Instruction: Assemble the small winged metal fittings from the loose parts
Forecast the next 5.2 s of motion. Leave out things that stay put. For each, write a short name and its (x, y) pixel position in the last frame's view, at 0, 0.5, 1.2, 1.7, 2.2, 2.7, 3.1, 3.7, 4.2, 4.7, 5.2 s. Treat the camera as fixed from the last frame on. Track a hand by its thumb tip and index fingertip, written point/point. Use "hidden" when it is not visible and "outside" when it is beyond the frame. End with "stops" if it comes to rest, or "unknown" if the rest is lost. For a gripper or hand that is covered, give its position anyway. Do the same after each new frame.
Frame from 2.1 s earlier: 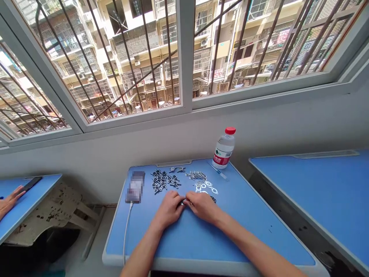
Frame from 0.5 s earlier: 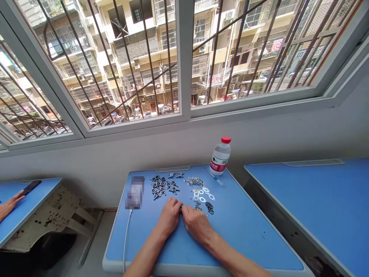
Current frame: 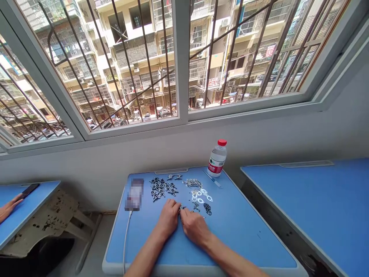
left hand: (176, 208)/(182, 209) (177, 209)/(182, 208) (177, 212)/(184, 209) (178, 212)/(184, 211) (183, 213)/(185, 212) (183, 212)/(185, 211) (177, 213)/(183, 207) (182, 212)/(184, 210) (180, 212)/(183, 210) (177, 211)/(182, 211) (181, 210)/(184, 211)
right hand: (186, 216)/(182, 218) (183, 213)/(181, 217) (183, 214)/(185, 212) (182, 215)/(185, 214) (186, 213)/(185, 216) (187, 210)/(185, 215) (189, 210)/(187, 209) (184, 211)/(188, 215) (184, 211)/(187, 219) (183, 217)/(183, 225) (182, 213)/(183, 212)

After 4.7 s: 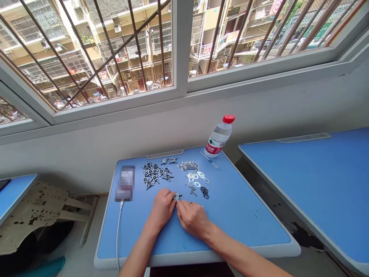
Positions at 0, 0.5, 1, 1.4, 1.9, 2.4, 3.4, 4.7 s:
winged metal fitting with silver cover plate: (176, 197) (177, 197) (177, 198) (177, 197) (172, 166) (168, 165) stops
left hand: (173, 198)/(177, 196) (177, 197)/(179, 197) (179, 199)/(179, 199) (177, 199)/(179, 194) (172, 196)/(176, 192) (172, 197)/(176, 194) (167, 181)/(172, 174) (169, 200)/(169, 195)
right hand: (179, 205)/(179, 211) (178, 200)/(179, 198) (183, 194)/(183, 201) (183, 194)/(181, 198) (179, 164)/(178, 168) (175, 163)/(174, 165) (206, 159)/(201, 161) (205, 160)/(200, 162)

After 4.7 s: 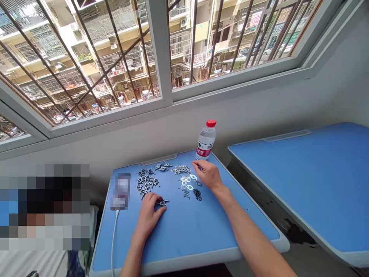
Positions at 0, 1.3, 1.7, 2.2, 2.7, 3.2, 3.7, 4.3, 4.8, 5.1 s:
winged metal fitting body with dark centre: (162, 202) (168, 202) (169, 202) (165, 203) (169, 203) stops
small silver lever: hidden hidden (188, 170) (166, 199) (171, 200) (171, 203) stops
left hand: (163, 206)/(163, 200) (166, 205)/(170, 199) (166, 205)/(170, 200) (165, 206)/(166, 192) (164, 207)/(167, 192) (168, 208)/(170, 201) (166, 207)/(170, 198) (168, 207)/(172, 199) stops
right hand: (194, 163)/(191, 166) (189, 172)/(189, 174) (187, 171)/(187, 173) (170, 198)/(170, 202) (172, 193)/(174, 199) (174, 210)/(174, 199) (176, 208)/(173, 201) (177, 204)/(176, 203) (201, 181)/(200, 183) (200, 190)/(200, 191)

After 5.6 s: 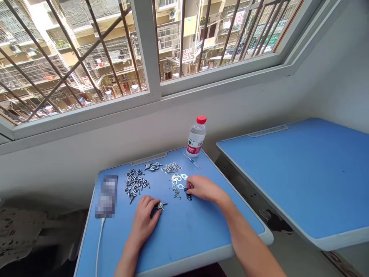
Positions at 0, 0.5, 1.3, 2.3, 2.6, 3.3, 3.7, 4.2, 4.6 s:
left hand: (159, 208)/(162, 203) (159, 208)/(161, 203) (159, 208)/(162, 203) (159, 209)/(162, 205) (160, 210)/(161, 205) (158, 209)/(161, 206) (148, 211)/(156, 200) (146, 206)/(152, 200) (146, 206)/(152, 200)
right hand: (191, 192)/(192, 192) (192, 190)/(191, 188) (192, 188)/(192, 190) (165, 205)/(163, 209) (163, 200)/(161, 201) (171, 202)/(169, 206) (190, 174)/(187, 175) (185, 177)/(184, 176) (185, 178)/(186, 177)

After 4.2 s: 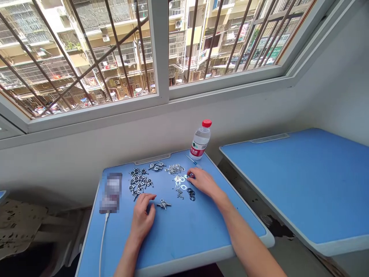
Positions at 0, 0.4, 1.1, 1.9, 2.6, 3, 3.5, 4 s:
thin black gasket ring: hidden hidden hidden hidden hidden (181, 179) (174, 186) (158, 199)
left hand: (150, 203)/(157, 198) (151, 203)/(157, 198) (152, 202)/(158, 197) (153, 205)/(160, 201) (154, 203)/(160, 199) (154, 203)/(160, 199) (152, 200)/(157, 197) (158, 199)/(160, 206)
right hand: (189, 178)/(187, 177) (189, 179)/(190, 178) (186, 178)/(188, 177) (183, 179)/(183, 180) (181, 180)/(179, 179) (182, 180)/(182, 180) (173, 183)/(174, 187) (159, 200)/(160, 204)

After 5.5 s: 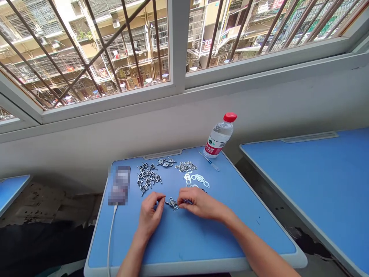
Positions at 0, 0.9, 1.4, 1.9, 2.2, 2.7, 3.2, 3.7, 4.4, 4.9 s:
thin black gasket ring: hidden (166, 197) (168, 200) (171, 200) (173, 201) (173, 200) hidden hidden hidden hidden
left hand: (164, 198)/(167, 200) (168, 199)/(165, 200) (167, 199)/(168, 204) (164, 197)/(169, 195) (169, 202)/(176, 201) (166, 204)/(177, 199) (171, 207)/(176, 199) (173, 205)/(175, 202) stops
right hand: (182, 204)/(179, 211) (171, 201)/(171, 204) (173, 200)/(172, 205) (179, 205)/(178, 209) (180, 208)/(178, 211) (178, 201)/(176, 204) (183, 201)/(180, 203) (182, 203)/(182, 207) (184, 206)/(185, 211) (185, 207)/(184, 212)

